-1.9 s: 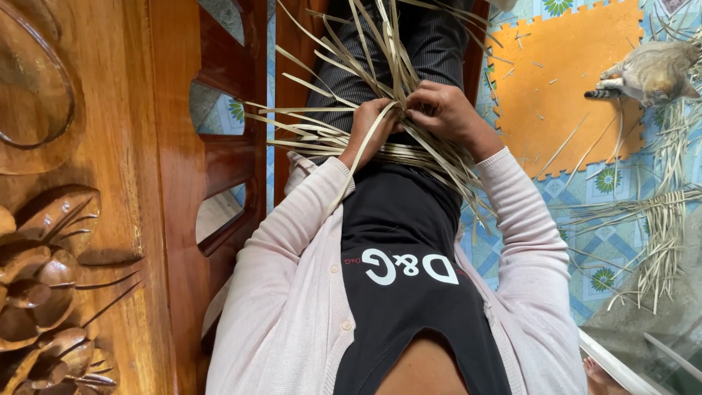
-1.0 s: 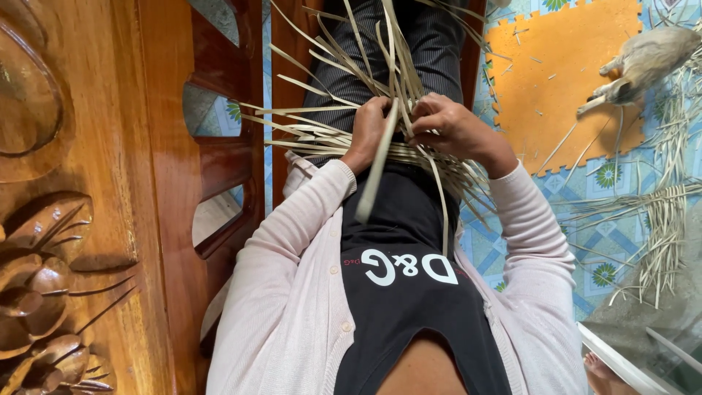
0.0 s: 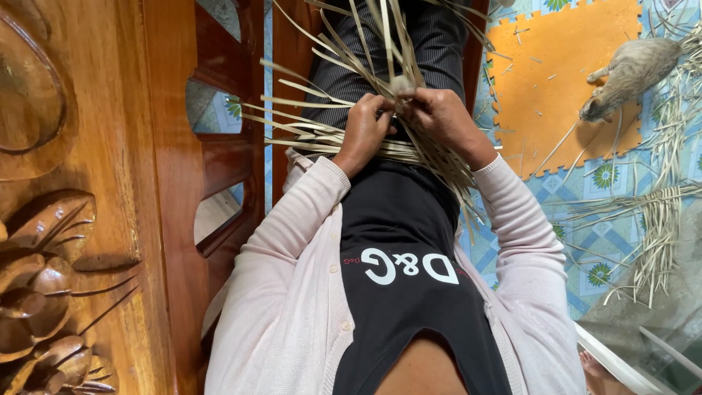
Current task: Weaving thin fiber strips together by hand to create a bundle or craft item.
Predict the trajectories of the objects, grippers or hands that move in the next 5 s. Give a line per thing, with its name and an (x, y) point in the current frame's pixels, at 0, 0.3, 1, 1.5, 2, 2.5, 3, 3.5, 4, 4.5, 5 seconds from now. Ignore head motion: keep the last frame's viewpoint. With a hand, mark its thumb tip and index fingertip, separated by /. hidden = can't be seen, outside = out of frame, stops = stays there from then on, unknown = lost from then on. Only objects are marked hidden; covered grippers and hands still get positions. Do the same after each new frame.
partly woven bundle of pale fiber strips: (401, 108) (400, 105) (405, 108) (410, 108) (413, 100) (416, 96) (413, 97) (412, 97) (406, 97) (389, 108) (373, 102)
left hand: (390, 113)/(396, 107) (393, 112)/(396, 108) (396, 107)/(401, 105) (398, 108)/(399, 107) (403, 103)/(404, 100) (404, 100)/(406, 99) (403, 97)/(398, 93) (403, 100)/(403, 92) (444, 111)/(392, 72) (403, 83)/(399, 77) (351, 60)/(359, 42)
right hand: (405, 108)/(398, 98) (399, 103)/(398, 95) (409, 117)/(406, 112) (430, 116)/(423, 112) (412, 130)/(439, 65) (414, 114)/(421, 76) (408, 118)/(420, 80) (409, 120)/(421, 75) (409, 109)/(419, 68) (413, 131)/(404, 86) (422, 135)/(409, 110)

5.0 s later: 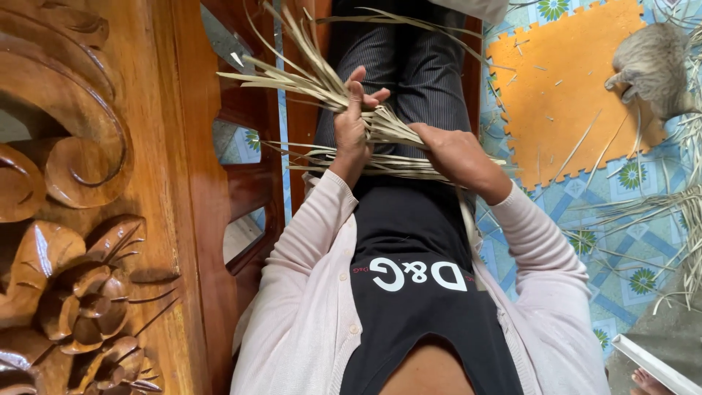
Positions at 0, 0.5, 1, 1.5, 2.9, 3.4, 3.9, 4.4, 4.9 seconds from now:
partly woven bundle of pale fiber strips: (375, 123) (368, 122) (355, 114) (371, 123) (368, 124) (383, 126) (394, 125) (422, 123) (424, 130)
left hand: (352, 88)/(359, 70) (341, 78)/(353, 111) (320, 76)/(334, 105) (338, 81)/(350, 110) (356, 94)/(356, 111) (353, 85)/(362, 109) (379, 92)/(380, 110) (419, 91)/(421, 119) (402, 90)/(409, 118)
right hand: (424, 149)/(409, 127) (463, 154)/(470, 144) outside/(676, 174) (380, 183)/(386, 149) (381, 170)/(387, 129) (383, 179)/(388, 176) (359, 147)/(354, 119) (434, 162)/(436, 91) (446, 143)/(440, 84)

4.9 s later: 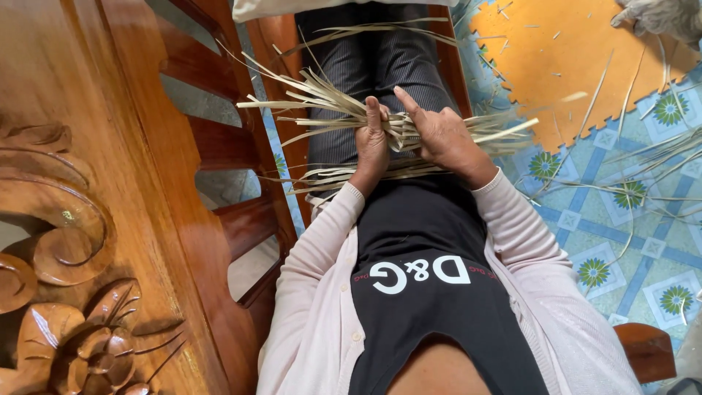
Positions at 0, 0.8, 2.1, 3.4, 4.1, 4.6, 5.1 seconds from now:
partly woven bundle of pale fiber strips: (400, 129) (404, 108) (402, 113) (398, 115) (396, 115) (394, 114) (401, 115)
left hand: (367, 99)/(383, 122) (413, 166)/(394, 155) (396, 114)/(391, 115) (389, 109)/(384, 112) (383, 108)/(382, 113) (374, 106)/(376, 108) (377, 104)/(381, 109)
right hand: (428, 135)/(400, 83) (441, 117)/(416, 88) (429, 139)/(417, 115) (426, 136)/(404, 116) (427, 131)/(401, 112) (429, 135)/(402, 111) (435, 143)/(431, 96)

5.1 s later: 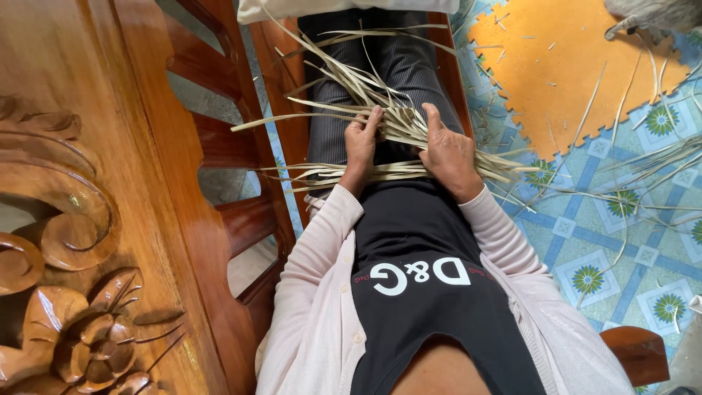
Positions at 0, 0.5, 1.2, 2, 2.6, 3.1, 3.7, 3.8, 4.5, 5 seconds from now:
partly woven bundle of pale fiber strips: (399, 122) (395, 122) (390, 129) (392, 136) (395, 139) (405, 125) (393, 142) (385, 149) (400, 139) (454, 118)
left hand: (376, 111)/(380, 116) (364, 104)/(374, 101) (386, 108)/(384, 108) (395, 115)/(389, 110) (399, 122)/(395, 118) (345, 103)/(334, 83) (391, 129)/(350, 104) (382, 121)/(335, 103) (410, 129)/(355, 94) (424, 154)/(411, 154)
right hand: (433, 150)/(429, 104) (430, 124)/(408, 109) (418, 130)/(397, 106) (399, 136)/(400, 101) (405, 137)/(399, 103) (409, 144)/(414, 96) (408, 150)/(405, 99) (402, 161)/(393, 113) (395, 154)/(402, 117) (433, 140)/(441, 97)

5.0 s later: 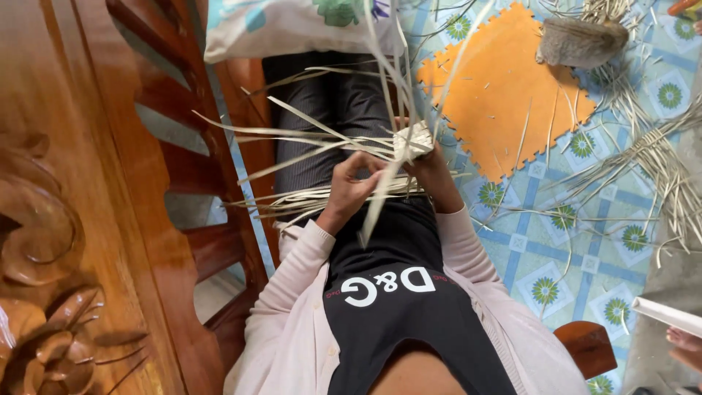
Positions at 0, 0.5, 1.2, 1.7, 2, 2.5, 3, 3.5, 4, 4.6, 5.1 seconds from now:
partly woven bundle of pale fiber strips: (412, 142) (402, 165) (397, 169) (387, 169) (374, 176) (362, 179) (365, 177) (369, 178) (348, 180) (368, 180) (377, 180)
left hand: (388, 175)/(377, 176) (406, 193)/(386, 130) (413, 200)/(387, 138) (411, 194)/(377, 133) (375, 153)/(375, 150) (330, 144)/(347, 157) (338, 142)/(355, 160) (366, 145)/(368, 170) (306, 143)/(323, 166) (343, 143)/(352, 174) (375, 149)/(368, 173)
right hand: (395, 162)/(400, 123) (392, 169)/(389, 138) (390, 172)/(384, 148) (391, 182)/(388, 151) (392, 188)/(389, 176) (388, 190)/(378, 168) (389, 181)/(380, 158) (378, 168)/(379, 174) (389, 187)/(383, 184) (383, 174)/(376, 157) (373, 171)/(378, 174)

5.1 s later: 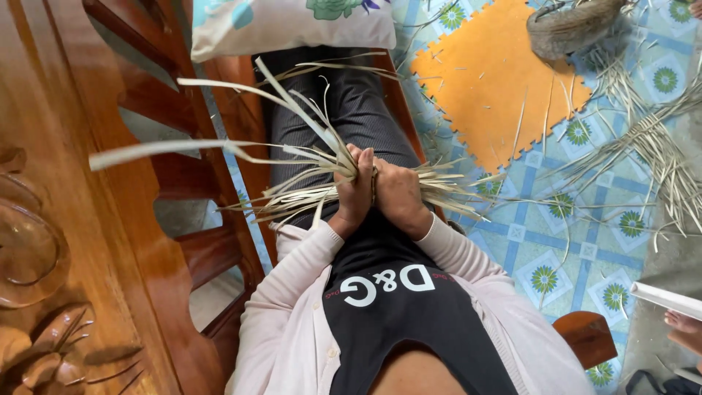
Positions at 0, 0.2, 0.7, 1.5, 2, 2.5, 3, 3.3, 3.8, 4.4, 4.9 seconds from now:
partly woven bundle of pale fiber strips: (372, 179) (377, 178) (405, 174) (424, 174) (395, 172) (379, 178) (371, 178) (372, 179) (378, 175) (398, 161) (393, 166)
left hand: (369, 148)/(363, 172) (346, 143)/(354, 169) (394, 196)/(365, 131) (400, 201)/(394, 152) (413, 176)/(379, 131) (335, 151)/(356, 166) (326, 149)/(348, 157) (329, 148)/(350, 152) (351, 148)/(348, 134) (387, 170)/(378, 189) (382, 168)/(382, 165)
right hand: (368, 170)/(373, 172) (378, 188)/(387, 176) (402, 174)/(392, 162) (407, 183)/(408, 176) (410, 176)/(408, 192) (386, 186)/(384, 162) (386, 189)/(377, 185) (385, 190)/(381, 168) (392, 188)/(385, 151) (395, 174)/(408, 138) (388, 181)/(402, 143)

